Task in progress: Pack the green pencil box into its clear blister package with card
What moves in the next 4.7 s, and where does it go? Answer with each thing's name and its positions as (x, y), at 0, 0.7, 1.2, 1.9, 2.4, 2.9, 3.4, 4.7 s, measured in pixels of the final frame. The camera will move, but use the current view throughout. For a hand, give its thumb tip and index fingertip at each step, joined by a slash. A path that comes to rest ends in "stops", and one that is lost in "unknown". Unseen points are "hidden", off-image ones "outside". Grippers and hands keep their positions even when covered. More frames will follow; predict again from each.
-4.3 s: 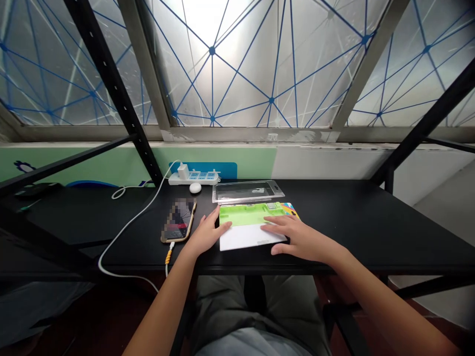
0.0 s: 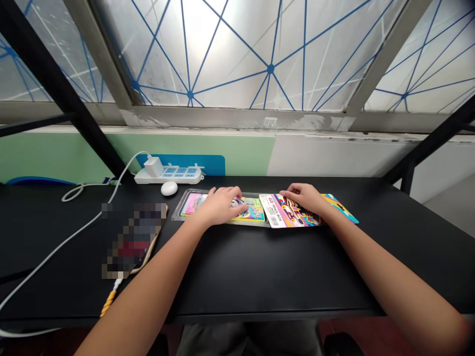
green pencil box with cartoon lid: (225, 208) (221, 211) (223, 212) (254, 217) (238, 214) hidden hidden (240, 192)
colorful printed backing card: (306, 211) (313, 211) (305, 216) (311, 216) (292, 215) (263, 216) (262, 216) (241, 198)
clear plastic blister shell: (225, 209) (221, 210) (222, 212) (256, 217) (239, 216) hidden hidden (242, 190)
left hand: (246, 205)/(241, 202) (241, 202)/(236, 204) (244, 202)/(242, 200) (236, 193)/(236, 193) (213, 168)/(228, 181) (211, 172)/(223, 180) (215, 200)/(225, 176) (201, 177)/(210, 175)
right hand: (280, 193)/(288, 200) (287, 191)/(297, 197) (277, 193)/(286, 202) (291, 203)/(293, 202) (273, 208)/(272, 187) (233, 203)/(236, 187) (271, 199)/(282, 206) (268, 198)/(279, 199)

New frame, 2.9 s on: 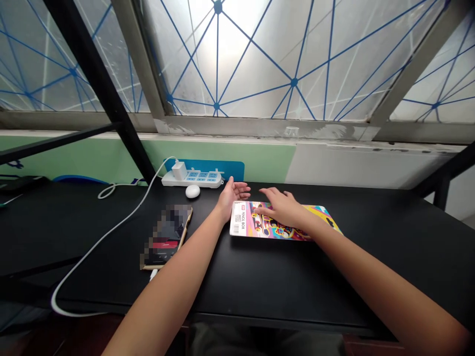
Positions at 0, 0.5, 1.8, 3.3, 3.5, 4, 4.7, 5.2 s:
green pencil box with cartoon lid: hidden hidden (263, 196) (265, 206) (265, 205) (278, 196) hidden hidden
colorful printed backing card: (284, 222) (283, 222) (263, 202) (265, 222) (265, 219) (278, 204) (268, 206) (267, 207)
clear plastic blister shell: hidden hidden (263, 195) (265, 208) (265, 207) (278, 197) hidden hidden
left hand: (234, 176)/(244, 185) (237, 203)/(246, 180) (225, 181)/(234, 179) (259, 199)/(251, 198) (262, 196)/(249, 193) (273, 204)/(258, 190) (278, 217)/(273, 209) (231, 191)/(227, 188)
right hand: (255, 207)/(257, 191) (292, 205)/(302, 213) (291, 204)/(303, 205) (289, 224)/(285, 197) (287, 222)/(285, 192) (297, 204)/(300, 192) (288, 219)/(279, 208) (290, 220)/(286, 203)

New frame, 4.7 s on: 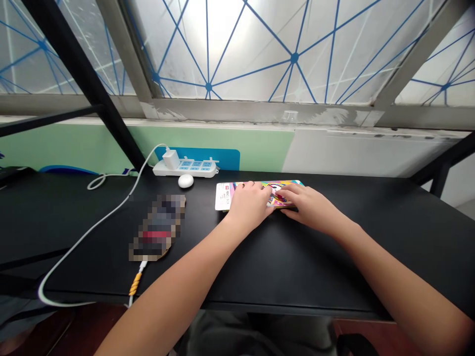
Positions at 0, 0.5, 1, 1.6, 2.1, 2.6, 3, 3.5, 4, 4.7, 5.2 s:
green pencil box with cartoon lid: hidden hidden hidden hidden (242, 193) (252, 194) (252, 192) (240, 188) (259, 194) stops
colorful printed backing card: (263, 196) (262, 196) (285, 196) (289, 197) (306, 197) (310, 197) (330, 203) (308, 222) (278, 233) (274, 233) (274, 233)
clear plastic blister shell: hidden hidden hidden (234, 198) (241, 195) (251, 194) (251, 192) (240, 188) (264, 196) (259, 198) (259, 198)
left hand: (273, 206)/(268, 198) (226, 180)/(222, 178) (237, 184)/(236, 182) (237, 182)/(236, 181) (220, 180)/(221, 172) (267, 190)/(258, 177) (262, 193)/(253, 179) (246, 186)/(241, 176) (266, 196)/(264, 186) (261, 200)/(249, 191) (260, 198)/(247, 187)
right hand: (283, 208)/(275, 197) (285, 209)/(282, 192) (250, 223)/(246, 195) (250, 218)/(245, 194) (271, 210)/(266, 192) (263, 214)/(259, 195) (302, 209)/(284, 194) (284, 236)/(262, 224) (236, 243)/(230, 238) (271, 200)/(268, 189) (268, 202)/(267, 189)

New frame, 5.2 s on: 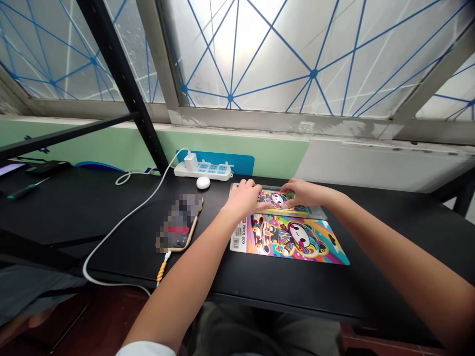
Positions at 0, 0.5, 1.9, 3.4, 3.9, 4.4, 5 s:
green pencil box with cartoon lid: (271, 199) (270, 197) (287, 245) (279, 236) (281, 235) (283, 237) (285, 241)
left hand: (275, 203)/(261, 192) (261, 198)/(256, 185) (256, 264)/(236, 208) (252, 244)/(243, 214) (251, 248)/(243, 209) (253, 242)/(242, 206) (245, 231)/(251, 222)
right hand: (281, 208)/(280, 195) (287, 199)/(290, 194) (328, 224)/(322, 233) (297, 234)/(289, 225) (271, 220)/(269, 223) (261, 226)/(272, 224) (282, 259)/(283, 248)

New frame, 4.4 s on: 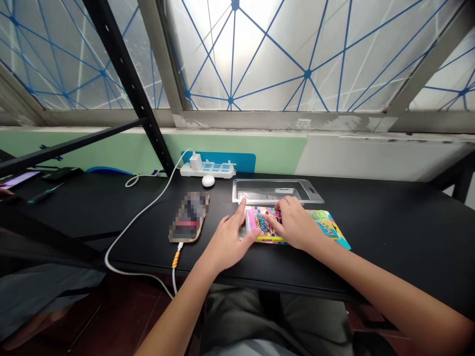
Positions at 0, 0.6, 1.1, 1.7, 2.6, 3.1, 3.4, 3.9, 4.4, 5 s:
green pencil box with cartoon lid: (286, 224) (288, 227) (289, 231) (290, 221) (274, 183) (273, 186) (274, 186) (270, 186) (263, 189) (263, 194)
colorful printed backing card: (297, 233) (297, 233) (297, 233) (297, 233) (297, 233) (297, 233) (297, 233) (295, 217) (315, 205) (338, 199)
clear plastic blister shell: (276, 191) (276, 191) (276, 191) (276, 191) (276, 191) (276, 191) (276, 191) (277, 183) (267, 184) (268, 191)
left hand: (258, 229)/(247, 197) (250, 220)/(255, 213) (255, 231)/(252, 210) (261, 236)/(247, 196) (255, 188)/(250, 177) (253, 188)/(254, 183) (256, 188)/(257, 187) (267, 184)/(261, 176) (258, 185)/(259, 181) (265, 188)/(264, 187)
right hand: (265, 216)/(275, 214) (286, 242)/(286, 233) (335, 262)/(322, 208) (317, 236)/(318, 206) (295, 190)/(295, 174) (297, 188)/(291, 180) (298, 188)/(290, 186) (273, 213)/(277, 209) (297, 190)/(305, 194) (310, 185)/(314, 194)

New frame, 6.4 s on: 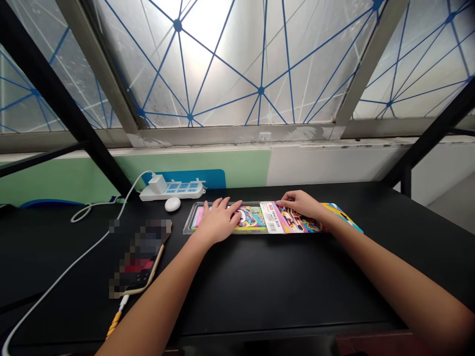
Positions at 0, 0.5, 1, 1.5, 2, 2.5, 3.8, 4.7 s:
green pencil box with cartoon lid: (234, 218) (246, 217) (245, 220) hidden hidden hidden (247, 216) (244, 210)
colorful printed backing card: (310, 218) (306, 216) (304, 218) (264, 219) (264, 217) (261, 216) (249, 232) (243, 219)
clear plastic blister shell: (234, 218) (246, 218) (246, 221) hidden hidden hidden (247, 218) (244, 212)
left hand: (240, 211)/(240, 201) (244, 202)/(246, 197) (207, 185)/(223, 187) (199, 184)/(221, 186) (219, 202)/(216, 191) (218, 189)/(222, 192) (248, 234)/(242, 209) (244, 228)/(240, 200)
right hand: (275, 202)/(282, 207) (275, 203)/(284, 207) (280, 209)/(279, 199) (217, 210)/(225, 206) (273, 199)/(275, 200) (272, 204)/(280, 201) (262, 231)/(259, 203) (259, 229)/(257, 198)

